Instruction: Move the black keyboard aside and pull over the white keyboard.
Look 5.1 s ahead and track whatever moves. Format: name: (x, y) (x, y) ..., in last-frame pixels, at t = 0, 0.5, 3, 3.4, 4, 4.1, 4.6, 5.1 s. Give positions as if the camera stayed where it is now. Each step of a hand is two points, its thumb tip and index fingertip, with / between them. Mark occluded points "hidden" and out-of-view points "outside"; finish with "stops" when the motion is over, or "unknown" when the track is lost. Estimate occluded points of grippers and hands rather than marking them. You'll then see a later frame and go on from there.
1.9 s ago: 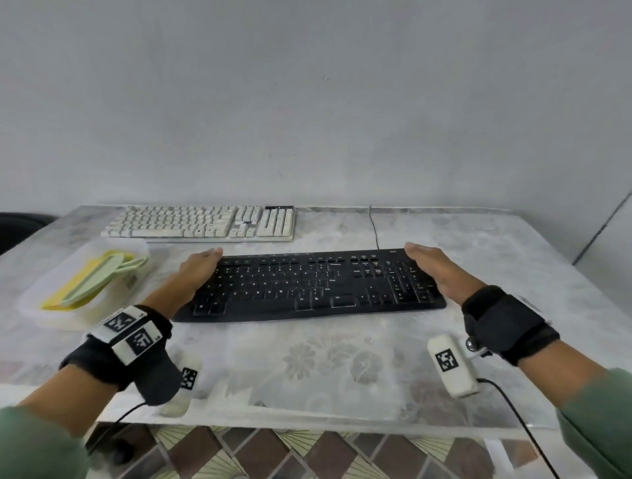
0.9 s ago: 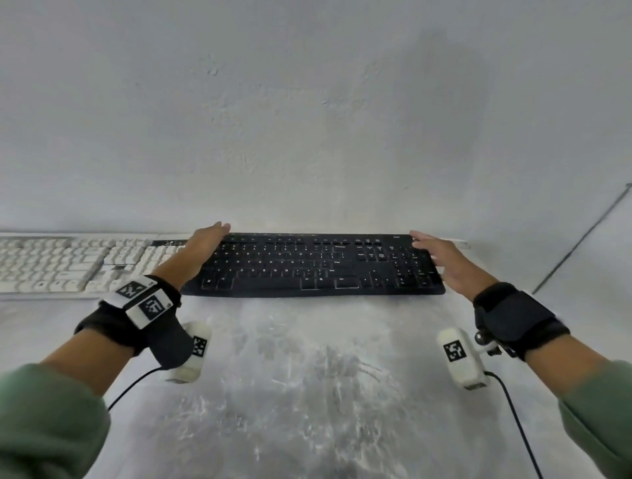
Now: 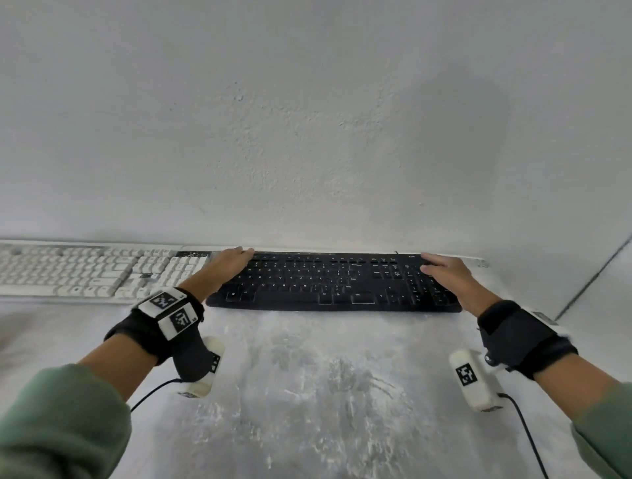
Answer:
black keyboard: (335, 281) (343, 271) stops
white keyboard: (84, 273) (84, 273) (153, 361) (148, 414) (130, 441) (122, 444) (117, 429) (81, 444)
left hand: (250, 246)/(241, 250) (114, 224)/(124, 220) unknown
right hand: (418, 268)/(417, 254) (266, 234)/(267, 215) (277, 350)/(296, 305) (272, 400)/(291, 352) (213, 456)/(277, 381) (208, 461)/(277, 377) outside/(5, 333) outside

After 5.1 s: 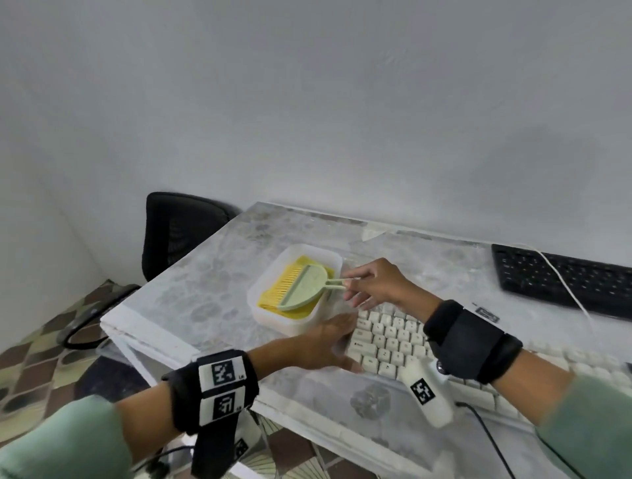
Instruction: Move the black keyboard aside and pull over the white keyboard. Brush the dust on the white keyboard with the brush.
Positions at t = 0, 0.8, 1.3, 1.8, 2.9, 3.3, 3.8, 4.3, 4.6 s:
white keyboard: (484, 373) (518, 382) (522, 378) (515, 365) (501, 331) (506, 333) (513, 345) (518, 355) (518, 357)
green hand brush with yellow bristles: (305, 286) (440, 284) (444, 284) (393, 267) (396, 272) (400, 272) (417, 281) (456, 287) (459, 292)
left hand: (360, 359)/(362, 307) (380, 374)/(371, 323) (386, 369)/(367, 306) (383, 362)/(357, 297) (400, 326)/(378, 287) (400, 329)/(377, 288) (398, 345)/(370, 287) (397, 351)/(367, 290) (398, 363)/(375, 284)
right hand: (345, 284)/(341, 277) (455, 226)/(438, 231) (435, 259)/(423, 235) (391, 243)/(390, 222) (393, 245)/(388, 229) (398, 247)/(393, 232) (415, 257)/(412, 240) (447, 264)/(437, 250) (454, 268)/(443, 254)

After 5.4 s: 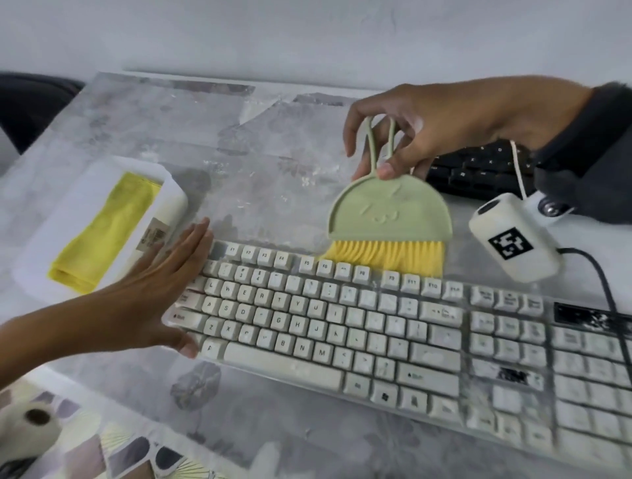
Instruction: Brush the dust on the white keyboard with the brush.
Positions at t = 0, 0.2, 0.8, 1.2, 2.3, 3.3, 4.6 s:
white keyboard: (395, 339) (394, 337) (404, 339) (401, 340) (399, 343) (398, 342) (419, 360)
green hand brush with yellow bristles: (390, 212) (363, 208) (433, 215) (462, 213) (559, 232) outside outside
left hand: (210, 353)/(216, 238) (208, 349)/(216, 236) (271, 391)/(299, 246) (314, 387)/(324, 253) (333, 383)/(324, 256) (324, 390)/(320, 252) (314, 410)/(347, 253)
right hand: (374, 179)/(353, 157) (363, 171)/(341, 143) (424, 178)/(398, 151) (447, 177)/(423, 146) (546, 192)/(522, 162) outside/(595, 179) outside

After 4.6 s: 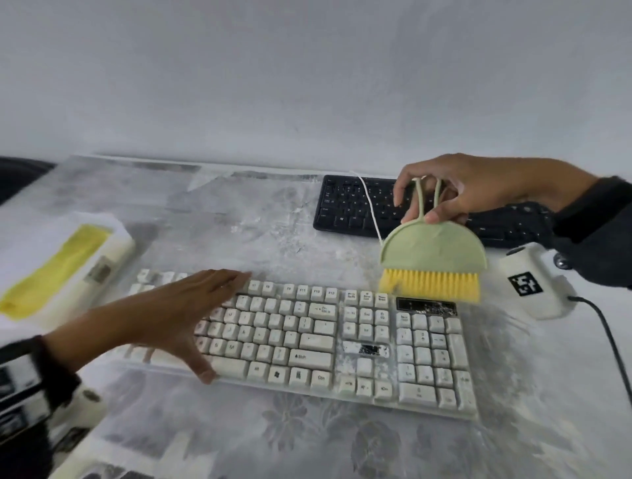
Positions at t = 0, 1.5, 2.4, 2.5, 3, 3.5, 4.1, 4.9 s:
white keyboard: (294, 334) (260, 337) (270, 335) (270, 335) (272, 341) (272, 339) (260, 341) (266, 341)
green hand brush with yellow bristles: (433, 251) (111, 253) (124, 262) (150, 269) (159, 261) (158, 270) (219, 270) (263, 275)
left hand: (215, 384)/(247, 265) (111, 358)/(151, 268) (107, 358)/(146, 267) (109, 354)/(144, 266) (116, 361)/(149, 258) (120, 364)/(158, 260) (70, 386)/(172, 264) (85, 393)/(174, 267)
right hand: (419, 225)/(396, 206) (120, 234)/(67, 225) (129, 244)/(88, 237) (146, 247)/(104, 242) (156, 240)/(119, 230) (170, 249)/(132, 240) (220, 247)/(189, 237) (266, 256)/(237, 244)

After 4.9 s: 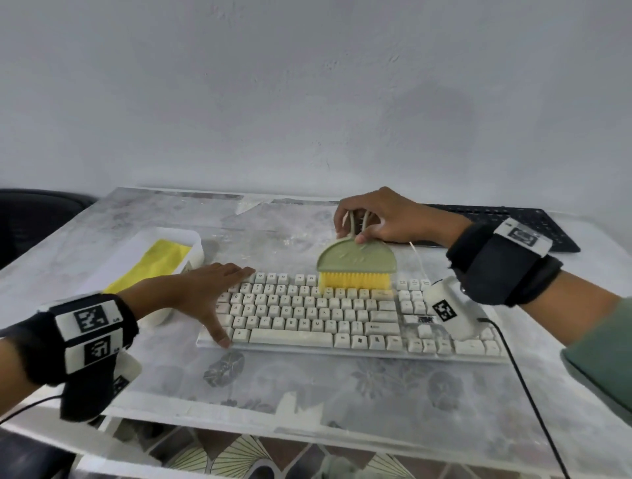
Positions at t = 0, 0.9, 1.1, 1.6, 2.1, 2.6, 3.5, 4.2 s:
green hand brush with yellow bristles: (357, 258) (417, 268) (431, 260) (454, 263) (480, 266) (467, 260) (464, 265) (454, 263)
right hand: (356, 245)/(341, 234) (415, 253)/(408, 246) (423, 246)/(413, 239) (453, 248)/(444, 238) (474, 248)/(464, 241) (470, 243)/(461, 230) (469, 247)/(456, 238) (461, 245)/(442, 229)

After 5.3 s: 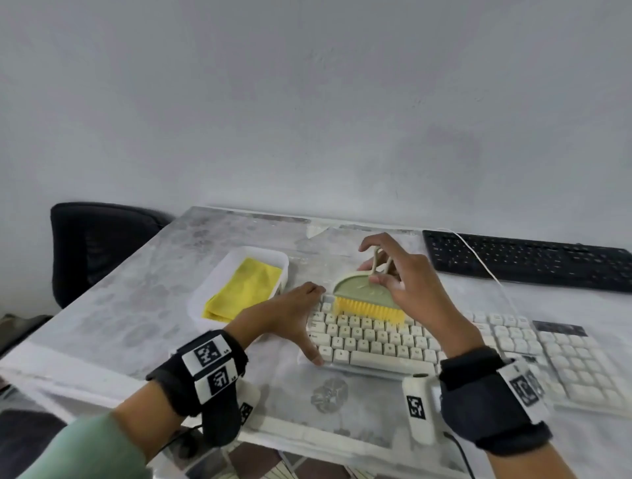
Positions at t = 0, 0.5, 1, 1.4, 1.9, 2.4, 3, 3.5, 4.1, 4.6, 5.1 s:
green hand brush with yellow bristles: (371, 291) (344, 288) (346, 289) (363, 291) (395, 297) (447, 305) (496, 311) (545, 313) (562, 311) (602, 321) (583, 313)
left hand: (325, 360)/(325, 293) (327, 362)/(338, 302) (321, 355)/(322, 308) (321, 359)/(322, 289) (332, 366)/(325, 290) (334, 367)/(327, 288) (340, 369)/(330, 288) (342, 370)/(326, 286) (343, 373)/(326, 286) (339, 372)/(324, 286) (336, 370)/(325, 285)
right hand: (366, 279)/(357, 249) (343, 275)/(335, 250) (350, 278)/(340, 257) (364, 278)/(356, 254) (393, 283)/(390, 260) (441, 283)/(445, 264) (500, 291)/(511, 276) (543, 290)/(554, 276) (564, 289)/(583, 276) (604, 300)/(629, 285) (573, 287)/(586, 265)

